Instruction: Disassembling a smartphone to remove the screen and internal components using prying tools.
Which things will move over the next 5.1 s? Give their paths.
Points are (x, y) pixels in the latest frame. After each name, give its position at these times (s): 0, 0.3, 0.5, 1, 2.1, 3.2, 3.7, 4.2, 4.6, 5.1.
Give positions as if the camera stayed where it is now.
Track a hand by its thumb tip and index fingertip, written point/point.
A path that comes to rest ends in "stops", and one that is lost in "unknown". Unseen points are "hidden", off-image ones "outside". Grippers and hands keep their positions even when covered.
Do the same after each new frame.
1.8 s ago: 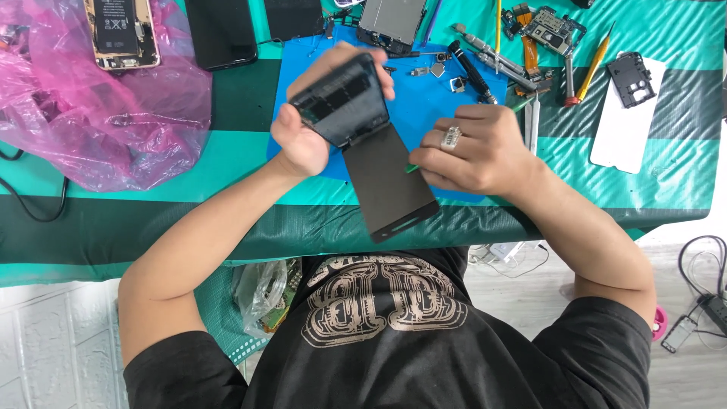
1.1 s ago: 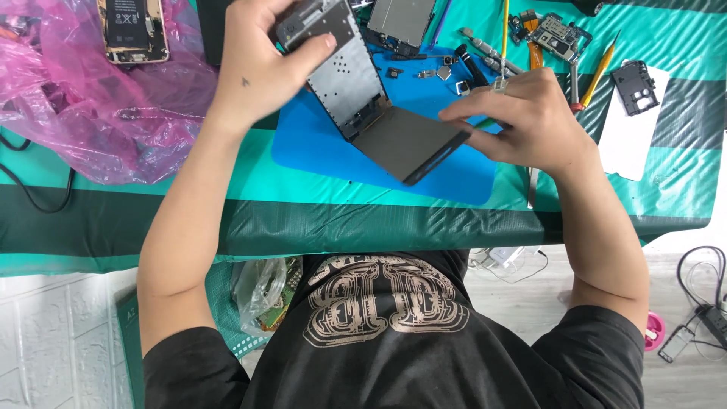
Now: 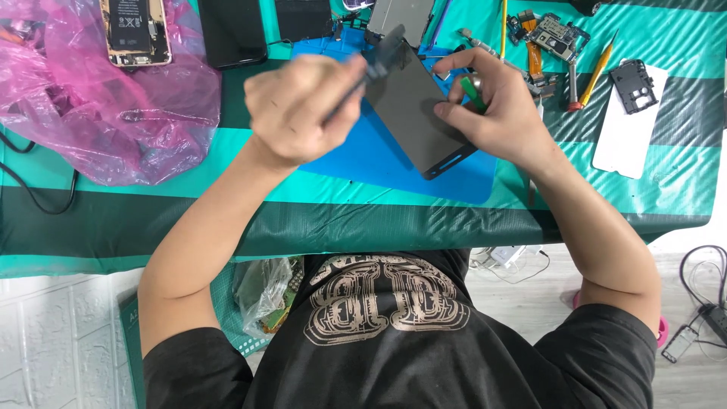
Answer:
smartphone body with circuit board: (361, 80) (325, 38) (316, 37) (323, 45) (329, 47) (327, 53) (310, 53) (313, 54) (316, 54) (313, 50)
dark phone screen panel: (418, 114) (428, 105) (424, 107) (412, 115) (401, 132) (402, 154) (401, 156) (402, 157) (410, 150) (409, 137)
green plastic pry tool: (474, 94) (484, 86) (490, 90) (479, 109) hidden hidden hidden (399, 101) (406, 103) (413, 106)
left hand: (357, 88)/(357, 62) (292, 26)/outside (269, 7)/outside (316, 49)/(306, 14) (330, 39)/(318, 7) (353, 65)/(312, 12) (367, 71)/(290, 17) (368, 68)/(287, 17) (370, 69)/(291, 25) (361, 60)/(297, 23)
right hand: (438, 104)/(436, 74) (455, 100)/(454, 89) (456, 100)/(460, 109) (442, 112)/(443, 104) (476, 81)/(445, 77) (427, 113)/(409, 84) (397, 117)/(404, 108) (397, 106)/(401, 101) (392, 103)/(395, 105) (413, 111)/(407, 100)

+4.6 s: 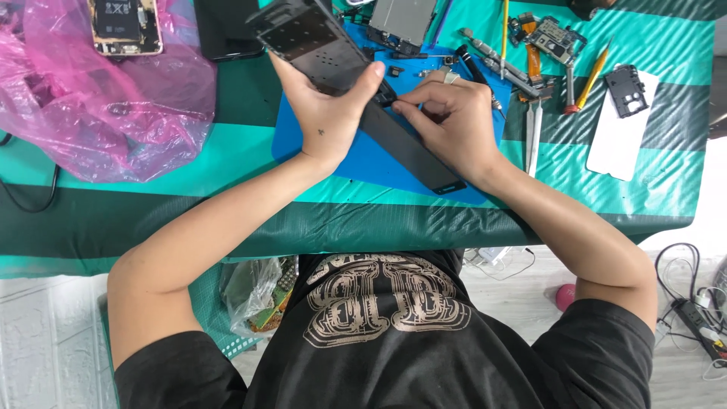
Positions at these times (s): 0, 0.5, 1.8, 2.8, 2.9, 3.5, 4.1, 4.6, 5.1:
smartphone body with circuit board: (320, 50) (316, 45) (323, 53) (347, 63) (348, 64) (348, 67) (370, 64) (367, 71) (357, 64)
dark phone screen panel: (413, 150) (412, 137) (417, 147) (394, 181) (393, 182) (394, 177) (402, 188) (403, 189) (396, 185)
black phone back cover: hidden hidden hidden (395, 36) (397, 37) (453, 43) (446, 51) stops
green plastic pry tool: (411, 103) (417, 106) (425, 103) (459, 80) (463, 79) (521, 56) (460, 74) (474, 66) (508, 108)
left hand: (375, 67)/(294, 18) (367, 58)/(300, 16) (384, 63)/(323, 27) (352, 75)/(370, 75) (353, 72)/(368, 80) (359, 52)/(367, 18) (385, 63)/(401, 35) (388, 81)/(392, 67) (369, 60)/(390, 35)
right hand: (395, 102)/(399, 105) (417, 111)/(411, 100) (409, 96)/(409, 85) (434, 83)/(444, 61) (442, 78)/(445, 83) (509, 56)/(523, 81) (436, 87)/(450, 57) (481, 78)/(471, 60) (405, 141)/(410, 81)

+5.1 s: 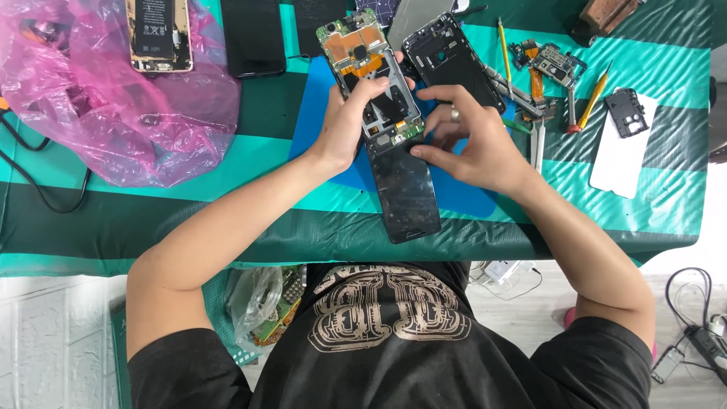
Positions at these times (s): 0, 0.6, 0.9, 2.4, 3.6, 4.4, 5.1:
smartphone body with circuit board: (370, 82) (380, 88) (392, 101) (396, 108) (408, 118) stops
dark phone screen panel: (404, 194) (409, 200) (409, 212) (414, 221) (418, 227) stops
green plastic pry tool: (511, 124) (472, 107) (452, 99) (492, 122) stops
black precision screwdriver: hidden hidden hidden (498, 95) (496, 75) (475, 86) (467, 96)
left hand: (382, 78)/(401, 56) (390, 99)/(411, 69) (407, 114)/(418, 95) (402, 97)/(386, 44) (412, 99)/(398, 42) (420, 109)/(397, 41) (421, 115)/(398, 45)
right hand: (414, 153)/(419, 98) (463, 140)/(427, 111) (435, 117)/(435, 88) (524, 121)/(516, 93) (469, 91)/(534, 47) (452, 94)/(501, 66) (442, 104)/(483, 79)

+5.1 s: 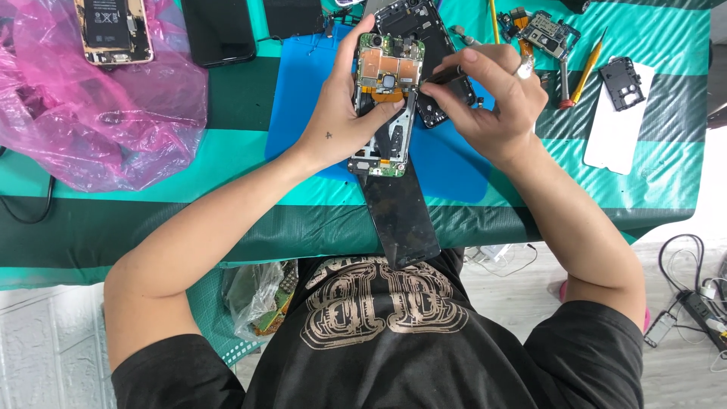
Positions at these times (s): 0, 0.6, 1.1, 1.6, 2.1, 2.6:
right hand: (422, 85)/(464, 56) (430, 89)/(448, 64) (419, 93)/(445, 71) (419, 85)/(456, 52) (422, 77)/(452, 45) (424, 80)/(449, 50)

